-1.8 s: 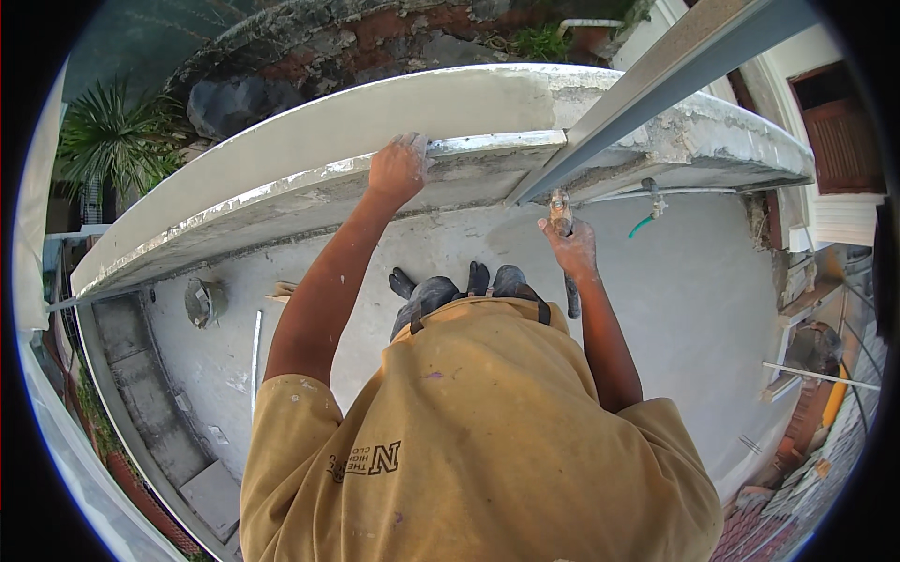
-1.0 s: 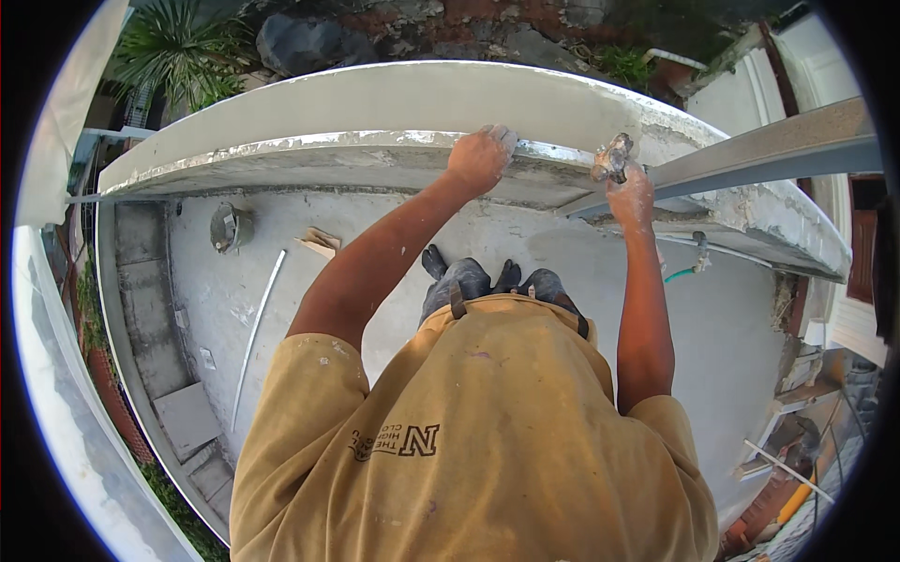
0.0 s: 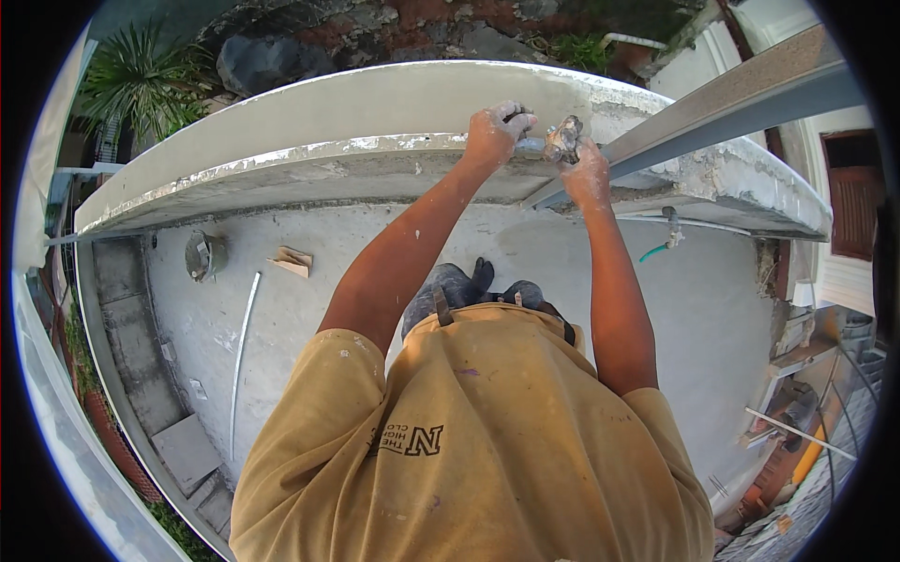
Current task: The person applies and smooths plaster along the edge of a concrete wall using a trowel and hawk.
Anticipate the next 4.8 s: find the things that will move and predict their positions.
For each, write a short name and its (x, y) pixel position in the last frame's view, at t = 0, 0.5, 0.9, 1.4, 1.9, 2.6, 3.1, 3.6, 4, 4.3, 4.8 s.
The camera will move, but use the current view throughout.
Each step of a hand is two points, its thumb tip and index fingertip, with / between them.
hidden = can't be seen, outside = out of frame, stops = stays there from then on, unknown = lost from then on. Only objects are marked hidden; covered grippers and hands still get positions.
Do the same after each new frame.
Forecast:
claw hammer with orange and black handle: (565, 143) (565, 144) (575, 174) (569, 183) (564, 187) (556, 201) (554, 197) (565, 215) (526, 307) (444, 310) (310, 311)
left hand: (530, 118)/(528, 119) (535, 134)/(530, 129) (531, 139)/(529, 132) (530, 143)/(530, 137) (528, 140)/(531, 134) (532, 143)/(529, 138) (535, 144)/(530, 139) (523, 141)/(523, 126) (363, 328)/(366, 330) (344, 423)/(352, 425) (278, 373)/(285, 372)
right hand: (558, 158)/(567, 143) (559, 159)/(570, 148) (556, 132)/(561, 145) (558, 144)/(562, 160) (550, 144)/(551, 151) (552, 139)/(554, 159) (554, 139)/(554, 160) (567, 161)/(564, 177) (525, 301)/(531, 304) (462, 304)/(472, 302) (320, 311)/(325, 311)

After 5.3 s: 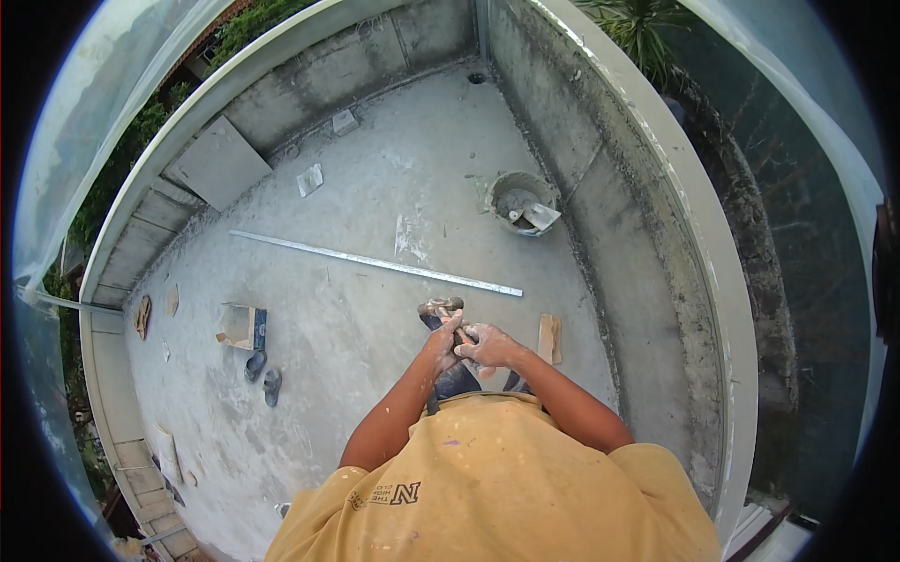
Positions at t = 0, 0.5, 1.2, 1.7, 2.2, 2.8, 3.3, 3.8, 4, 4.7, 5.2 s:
claw hammer with orange and black handle: (458, 332) (359, 228) (398, 107) (434, 121) (427, 121) (420, 122) stops
green plaster-stained hawk: (481, 197) (481, 197) (481, 197) (481, 195) (490, 142) (464, 116) (468, 108) (460, 110) (462, 118) (509, 151) (507, 87)
long rectangular plastering trowel: (540, 216) (540, 216) (540, 216) (540, 216) (540, 216) (540, 216) (540, 216) (541, 226) (547, 218) (503, 200) (513, 152)
small grey lump of mortar: hidden (497, 169) (497, 169) (497, 169) (501, 175) (506, 183) (513, 177) hidden hidden hidden hidden
left hand: (461, 315)/(467, 323) (374, 233)/(370, 235) (395, 125)/(387, 126) (419, 130)/(423, 124) (456, 108)/(456, 110) (454, 122)/(454, 127) (454, 110)/(455, 114) (448, 97)/(457, 106) (458, 102)/(467, 111) (515, 138)/(519, 150) (508, 78)/(521, 86)
right hand: (465, 345)/(473, 342) (467, 275)/(472, 279) (457, 173)/(455, 179) (491, 205)/(503, 204) (492, 155)/(502, 158) (496, 188)/(506, 185) (502, 178)/(513, 181) (538, 230)/(548, 228) (542, 229)/(550, 230) (486, 200)/(490, 203) (502, 163)/(510, 156)

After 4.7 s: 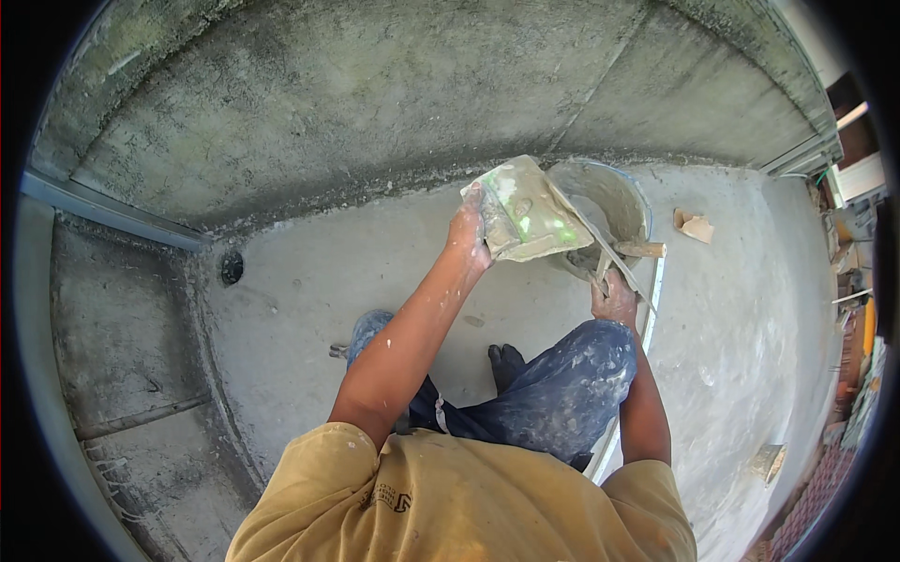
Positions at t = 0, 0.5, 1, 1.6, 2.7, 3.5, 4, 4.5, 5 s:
green plaster-stained hawk: (526, 209) (454, 108) (313, 213) (314, 365) (247, 364) (311, 422) stops
long rectangular plastering trowel: (607, 250) (604, 190) outside outside (239, 165) hidden outside (378, 202) (251, 295)
small wooden-handled scoop trowel: (630, 249) (630, 249) (630, 249) (630, 249) (630, 249) (630, 249) (630, 249) (630, 249) (608, 239)
left hand: (478, 186)/(500, 188) (382, 106)/(409, 88) (258, 235)/(271, 207) (287, 381)/(297, 366) (252, 398)/(244, 381) (299, 450)/(299, 451) (249, 372)/(246, 363) (371, 208)/(390, 210) (234, 302)/(246, 286)
right hand: (595, 282)/(605, 275) (623, 226)/(628, 201) outside outside (264, 221)/(272, 201) unknown

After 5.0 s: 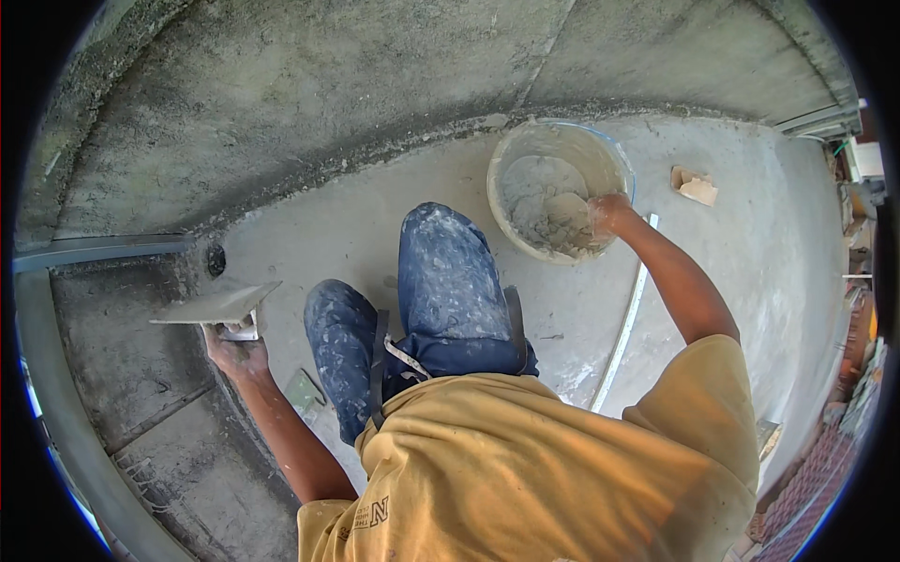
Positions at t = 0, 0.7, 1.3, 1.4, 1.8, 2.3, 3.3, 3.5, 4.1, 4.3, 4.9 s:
long rectangular plastering trowel: (218, 306) (230, 365) (237, 288) (244, 282) (264, 306) (338, 221) (525, 198) (483, 189) (239, 168) (145, 173) hidden
small wooden-handled scoop trowel: (584, 214) (589, 237) (605, 212) (594, 196) (587, 214) (567, 222) (613, 240) (609, 255) (571, 276) stops
left hand: (203, 319)/(211, 302) (221, 372)/(230, 356) (222, 299)/(238, 285) (231, 299)/(246, 285) (252, 329)/(265, 313) (308, 238)/(331, 224) (503, 196)/(520, 195) unknown
right hand: (600, 224)/(603, 219) (608, 232)/(621, 240) (620, 235)/(623, 226) (605, 227)/(607, 217) (595, 235)/(595, 229) (573, 240)/(580, 233) (583, 279)/(594, 261) (564, 281)/(586, 267) (561, 247)/(572, 229) (502, 237)/(511, 217) (490, 214)/(499, 199)

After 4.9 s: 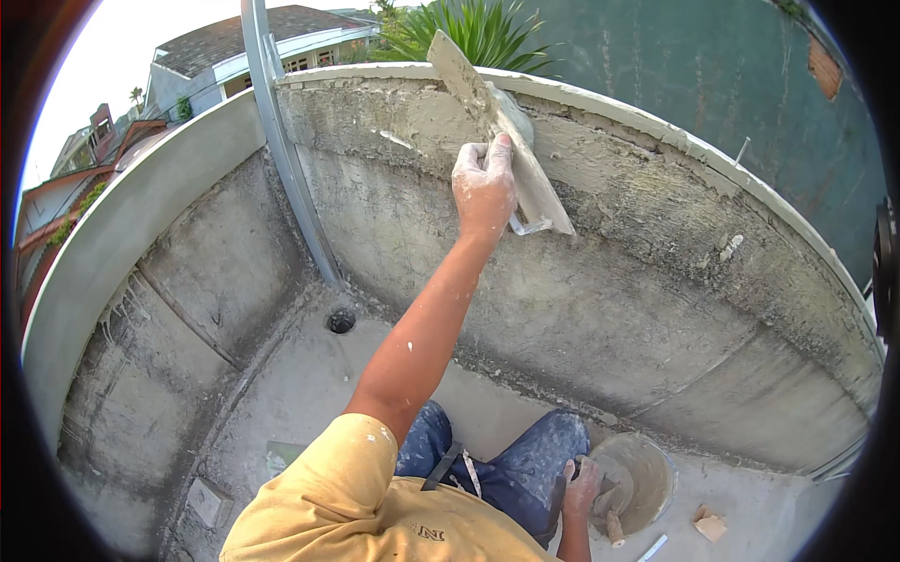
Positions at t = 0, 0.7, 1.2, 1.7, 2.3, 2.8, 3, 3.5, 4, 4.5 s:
long rectangular plastering trowel: (501, 135) (617, 197) (606, 146) (634, 109) (542, 145) (709, 193) (676, 181) (552, 192) (731, 233) (694, 134)
left hand: (501, 137)/(506, 161) (621, 208)/(628, 215) (580, 151)/(600, 181) (439, 59)/(439, 52) (436, 62)/(434, 61) (435, 61)/(429, 60) (436, 59)/(430, 58) stops
right hand: (569, 465)/(580, 459) (653, 301)/(655, 256) (631, 192)/(638, 177) (651, 177)/(671, 146) (525, 204)/(546, 195) (681, 254)/(697, 247) (683, 233)/(695, 229) (531, 250)/(545, 247) (703, 265)/(715, 262) (692, 146)/(690, 160)

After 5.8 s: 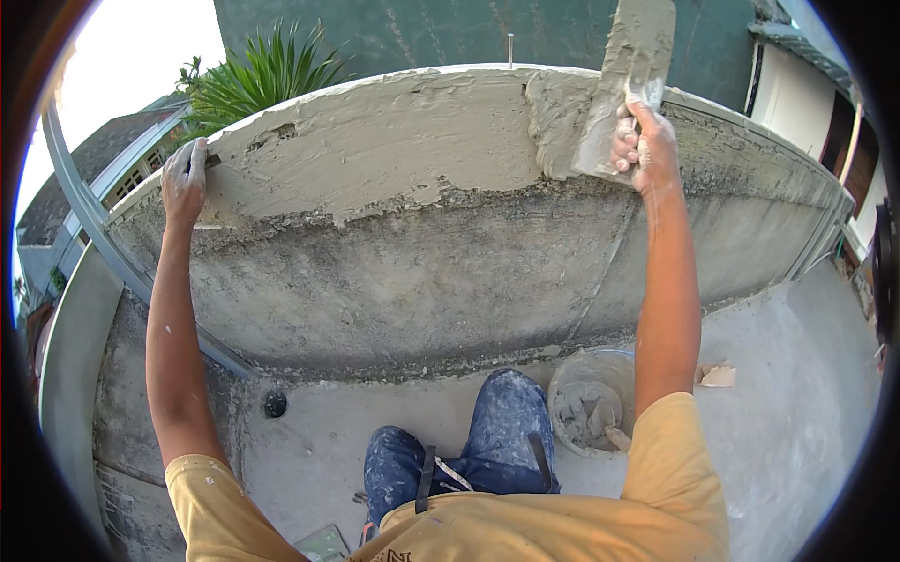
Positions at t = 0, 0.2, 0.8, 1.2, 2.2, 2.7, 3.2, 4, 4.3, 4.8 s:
long rectangular plastering trowel: (629, 87) (652, 100) (673, 141) (633, 64) (396, 144) (612, 148) (606, 172) (408, 121) (431, 205) (306, 161)
right hand: (632, 99)/(624, 113) (636, 134)/(627, 148) (665, 167)/(659, 180) (636, 37)/(640, 58) (396, 157)/(414, 177) (613, 169)/(594, 179) (627, 193)/(641, 190) (438, 150)/(472, 138) (456, 221)/(485, 206) (297, 170)/(340, 179)

